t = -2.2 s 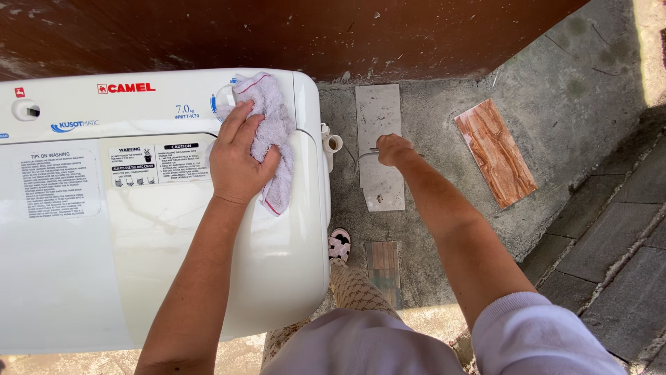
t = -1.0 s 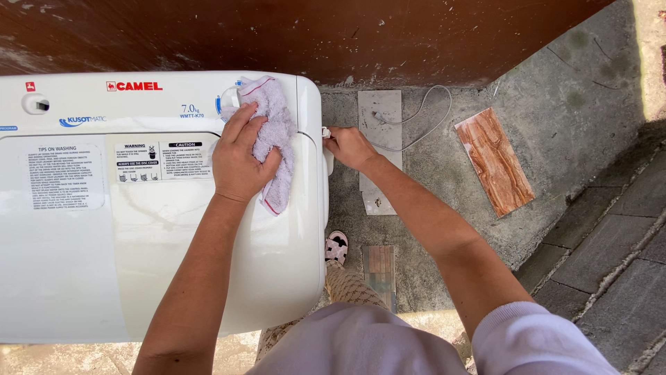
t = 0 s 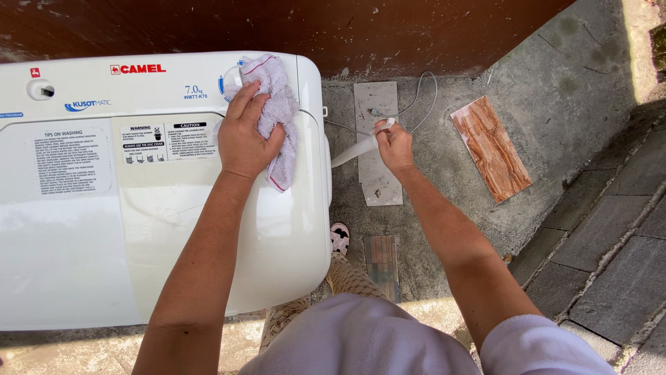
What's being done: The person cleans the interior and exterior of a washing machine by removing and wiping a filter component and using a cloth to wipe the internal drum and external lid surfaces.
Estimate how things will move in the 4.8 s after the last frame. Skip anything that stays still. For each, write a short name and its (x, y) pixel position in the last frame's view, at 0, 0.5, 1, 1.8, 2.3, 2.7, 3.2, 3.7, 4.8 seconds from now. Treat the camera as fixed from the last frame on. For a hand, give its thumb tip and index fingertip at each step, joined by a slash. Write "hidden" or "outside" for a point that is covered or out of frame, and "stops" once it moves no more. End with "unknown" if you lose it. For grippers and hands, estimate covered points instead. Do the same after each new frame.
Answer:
pale lilac cloth with red trim: (277, 112) (279, 115) (281, 118) (227, 150) (225, 91) (236, 59) (243, 153) (180, 96) (140, 81)
white drain hose: (361, 147) (391, 153) (383, 167) stops
left hand: (276, 125)/(267, 99) (277, 127)/(269, 100) (279, 128)/(267, 97) (188, 136)/(189, 95) (175, 135)/(174, 91) (140, 125)/(140, 86) (122, 111)/(122, 84) (106, 128)/(107, 105) (60, 137)/(34, 97)
right hand: (381, 129)/(378, 126) (434, 144)/(434, 141) (394, 123)/(404, 112) (219, 176)/(228, 142) (199, 110)/(197, 75) (237, 36)/(254, 35) (227, 166)/(243, 135) (157, 116)/(166, 71) (124, 97)/(113, 44)

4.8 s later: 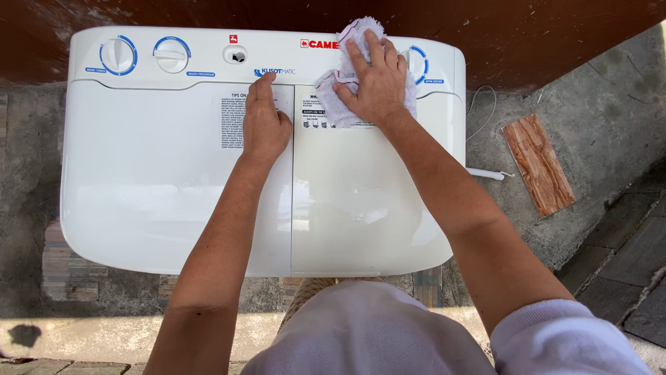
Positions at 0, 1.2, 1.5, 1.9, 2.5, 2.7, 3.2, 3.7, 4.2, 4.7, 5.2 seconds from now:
pale lilac cloth with red trim: (359, 73) (256, 28) (331, 38) (301, 77) (271, 196) (270, 187) (135, 127) (173, 165) (170, 73) (179, 152) (283, 163)
white wash tub lid with instruction label: (177, 179) (177, 179) (177, 179) (177, 179) (177, 179) (177, 179) (177, 179) (177, 179) (177, 179) (177, 179) (169, 149)
left hand: (276, 113)/(271, 76) (186, 93)/(196, 73) (187, 95)/(198, 76) (178, 100)/(190, 81) (137, 130)/(148, 109) (115, 143)/(117, 119) (77, 143)/(91, 143) (82, 126)/(91, 128) (83, 123)/(93, 122) (90, 109)/(97, 115) (109, 125)/(95, 125)
right hand: (336, 86)/(352, 40) (244, 9)/(258, 11) (325, 28)/(332, 2) (297, 93)/(290, 70) (262, 220)/(259, 191) (257, 210)/(265, 167) (118, 153)/(130, 103) (165, 182)/(170, 155) (148, 78)/(170, 44) (169, 169)/(173, 141) (273, 169)/(284, 145)

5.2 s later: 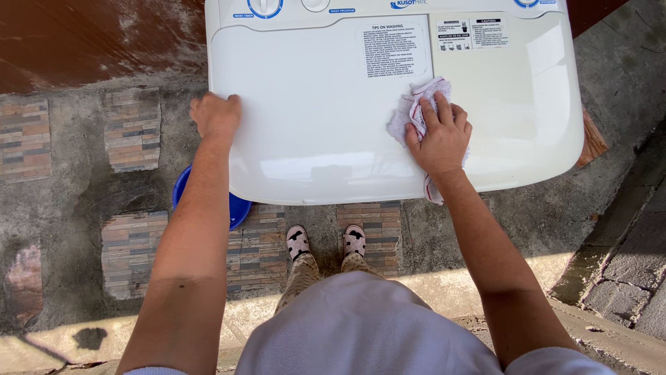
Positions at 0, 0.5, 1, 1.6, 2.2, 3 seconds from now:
pale lilac cloth with red trim: (421, 120) (409, 140) (461, 148) (581, 218) (587, 240) (665, 168)
white wash tub lid with instruction label: (325, 110) (323, 134) (315, 144) (450, 93) (542, 114) (551, 109)
left hand: (235, 101)/(215, 104) (222, 100)/(216, 105) (181, 83)/(191, 75) (313, 17)/(325, 17) (449, 55)/(435, 8) (431, 79)/(412, 50)
right hand: (410, 127)/(423, 101) (399, 147)/(404, 120) (474, 130)/(476, 117) (624, 142)/(586, 124) (622, 192)/(610, 185) outside

